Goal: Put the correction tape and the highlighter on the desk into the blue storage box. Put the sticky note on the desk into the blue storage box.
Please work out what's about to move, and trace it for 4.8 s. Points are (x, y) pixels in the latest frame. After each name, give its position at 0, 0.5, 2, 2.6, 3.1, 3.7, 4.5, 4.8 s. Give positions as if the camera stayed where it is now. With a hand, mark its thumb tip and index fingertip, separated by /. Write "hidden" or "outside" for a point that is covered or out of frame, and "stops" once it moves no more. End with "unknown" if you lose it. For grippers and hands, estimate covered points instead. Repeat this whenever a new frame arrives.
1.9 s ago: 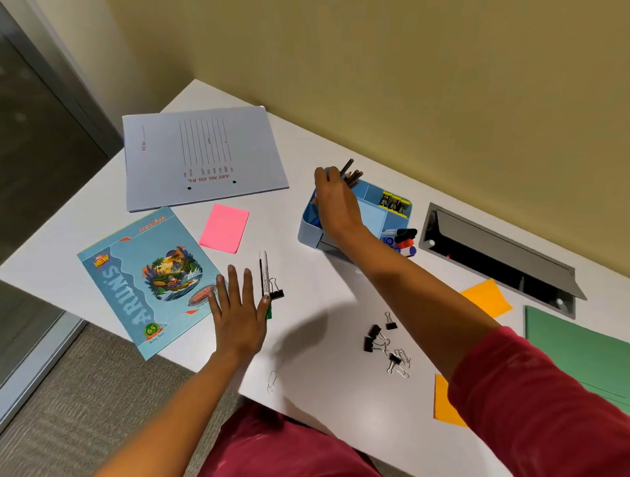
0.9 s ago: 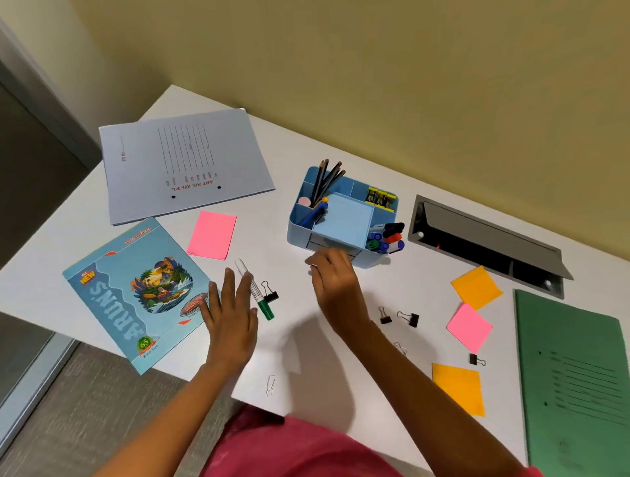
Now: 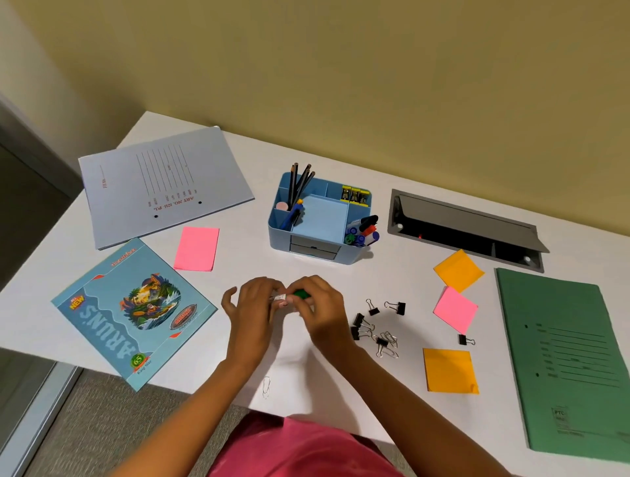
white marker with green cap: (288, 296) (372, 212) (353, 231) (353, 231) (353, 231) hidden hidden hidden
orange sticky note pad: (450, 371) (450, 371) (458, 369) (444, 368) (450, 308) (390, 211) (312, 158) (310, 173)
left hand: (275, 297)/(283, 290) (280, 312)/(271, 289) (310, 336)/(303, 302) (331, 332)/(319, 299) (372, 289)/(367, 267) (371, 212)/(371, 209) (298, 154)/(293, 152) (291, 163)/(293, 160)
right hand: (297, 293)/(291, 291) (398, 214)/(390, 199) (438, 353)/(451, 348) (448, 369)/(467, 367) (454, 309)/(459, 292) (401, 212)/(400, 209) (328, 158)/(323, 158) (323, 169)/(320, 168)

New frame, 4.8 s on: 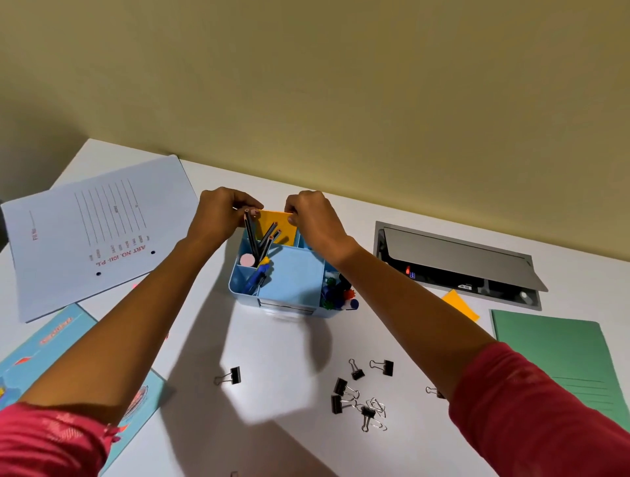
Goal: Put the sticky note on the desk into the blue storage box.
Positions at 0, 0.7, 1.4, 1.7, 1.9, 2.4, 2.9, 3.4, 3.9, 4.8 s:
orange sticky note pad: (461, 306) (461, 306) (446, 314) (446, 317) (445, 313) (374, 237) (280, 226) (283, 230) stops
pink sticky note pad: (450, 364) (450, 364) (450, 364) (450, 364) (450, 364) (450, 364) (450, 364) (450, 364) (443, 358) (395, 246)
bunch of dark pencils: (259, 239) (268, 240) (266, 252) stops
left hand: (256, 211)/(259, 206) (256, 243)/(269, 220) (273, 253)/(273, 215) (257, 231)/(267, 213) (245, 216)/(260, 210) (254, 209)/(260, 202) (265, 220)/(262, 209) (260, 221)/(263, 217) (253, 230)/(264, 223) (253, 225)/(261, 216)
right hand: (295, 215)/(292, 214) (420, 261)/(416, 257) (438, 317)/(469, 307) (440, 315)/(474, 319) (457, 307)/(471, 311) (385, 227)/(397, 221) (297, 217)/(290, 210) (344, 220)/(335, 213) (439, 368)/(454, 339) (395, 251)/(401, 248)

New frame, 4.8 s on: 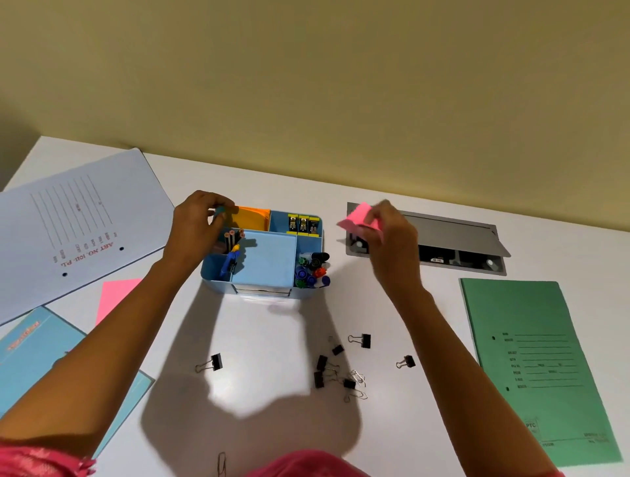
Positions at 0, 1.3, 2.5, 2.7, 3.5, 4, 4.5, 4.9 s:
pink sticky note pad: (359, 220) (243, 224) hidden hidden hidden hidden hidden hidden
pink sticky note pad: (115, 296) (127, 290) (226, 210) (261, 180) (254, 189) (247, 212) (257, 218) (257, 218)
bunch of dark pencils: (231, 239) (231, 239) (231, 239) (231, 239) (232, 225) stops
left hand: (221, 211)/(229, 202) (142, 301)/(96, 300) (216, 193)/(216, 184) (208, 187)/(224, 173) (227, 230)/(236, 208) (218, 225)/(227, 198) (209, 232)/(222, 211) (187, 265)/(191, 256)
right hand: (361, 226)/(367, 222) (263, 212)/(259, 202) (257, 198)/(256, 196) (299, 182)/(294, 180) (286, 183)/(279, 184) (265, 211)/(256, 207) (282, 207)/(275, 207) (340, 255)/(333, 251)

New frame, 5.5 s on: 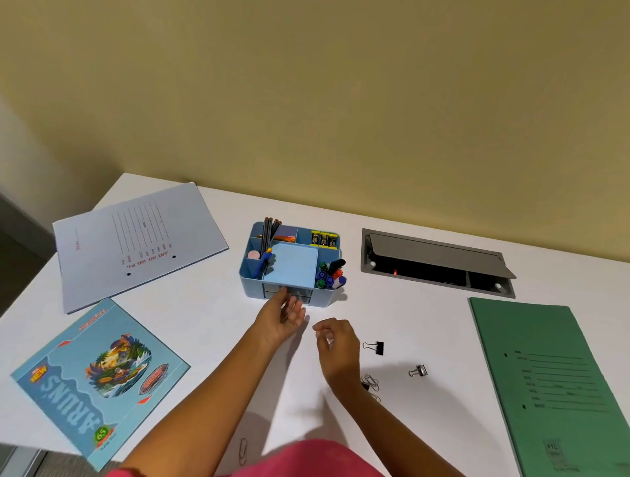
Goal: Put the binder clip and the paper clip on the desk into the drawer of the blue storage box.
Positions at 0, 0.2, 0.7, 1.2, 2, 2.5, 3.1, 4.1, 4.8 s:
clear plastic drawer: (287, 289) (287, 292) (286, 308) (286, 313) stops
black binder clip: (336, 379) (336, 379) (336, 379) (336, 379) (336, 380) (328, 381) (284, 378) (276, 305) (266, 309)
black binder clip: (363, 387) (363, 387) (363, 387) (363, 387) (364, 398) (371, 388) (286, 306) hidden (284, 309)
left hand: (290, 286)/(296, 292) (292, 287)/(299, 296) (287, 315)/(295, 324) (296, 345)/(295, 345) (334, 391)/(333, 370) (326, 388)/(322, 375) (286, 387)/(276, 378) (278, 310)/(267, 298) (262, 311)/(269, 321)
right hand: (323, 334)/(314, 327) (318, 337)/(309, 331) (326, 347)/(317, 341) (376, 370)/(367, 365) (373, 410)/(363, 400) (366, 389)/(360, 376) (297, 318)/(289, 310) (385, 398)/(376, 384) (338, 378)/(337, 362)

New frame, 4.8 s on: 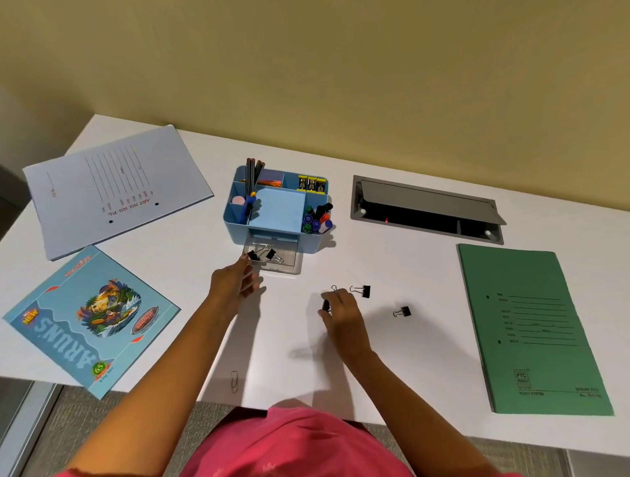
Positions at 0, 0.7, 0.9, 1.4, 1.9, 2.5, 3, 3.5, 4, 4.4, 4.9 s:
black binder clip: (231, 300) (231, 300) (231, 300) (231, 300) (232, 300) (234, 304) (238, 299) (261, 252) (269, 252) hidden hidden
black binder clip: (364, 291) (364, 291) (364, 291) (364, 291) (365, 291) (346, 274) (280, 251) (285, 259) hidden hidden hidden
black binder clip: (327, 305) (266, 252) (267, 252) hidden hidden hidden hidden hidden hidden hidden hidden
black binder clip: (404, 312) (404, 312) (404, 312) (404, 312) (404, 312) (404, 312) (404, 312) (404, 312) (404, 312) (401, 311) (386, 306)
left hand: (248, 255)/(256, 265) (247, 254)/(247, 265) (247, 255)/(247, 267) (225, 273)/(229, 272) (234, 311)/(232, 299) (241, 312)/(234, 302) (246, 313)/(236, 299) (265, 259)/(257, 245) (272, 254)/(264, 241) (233, 263)/(234, 260) (253, 257)/(257, 269)
right hand: (325, 318)/(324, 304) (273, 258)/(265, 244) (278, 261)/(267, 246) (346, 285)/(336, 276) (379, 311)/(371, 287) (345, 282)/(346, 273) (280, 262)/(280, 247) (307, 273)/(311, 259) (352, 302)/(356, 288) (407, 322)/(400, 300) (388, 315)/(385, 304)

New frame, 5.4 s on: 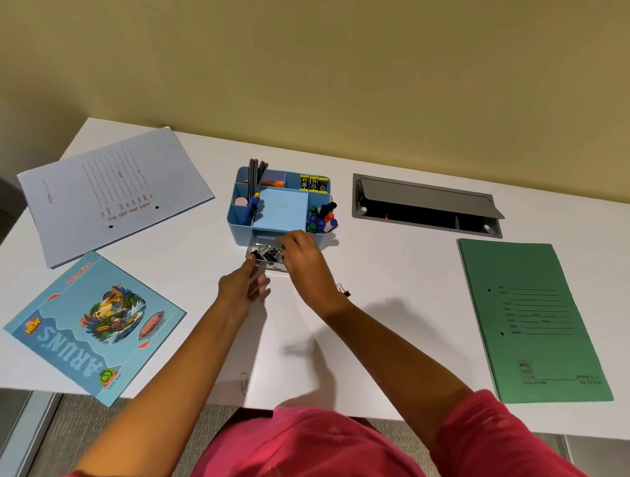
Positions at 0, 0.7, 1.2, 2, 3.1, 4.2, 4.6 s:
clear plastic drawer: (273, 255) (277, 254) (277, 253) (271, 251) (279, 242) stops
black binder clip: (345, 292) (342, 288) (342, 291) (269, 255) hidden hidden hidden
left hand: (258, 256)/(263, 269) (259, 258)/(263, 271) (259, 259)/(263, 271) (260, 260)/(266, 270) (240, 246)/(265, 246) (278, 266)/(276, 246) (268, 290)/(272, 267)
right hand: (290, 261)/(282, 244) (341, 289)/(338, 277) (349, 300)/(340, 292) (275, 254)/(272, 247) (303, 263)/(295, 250) (356, 306)/(344, 292) (393, 322)/(379, 309)

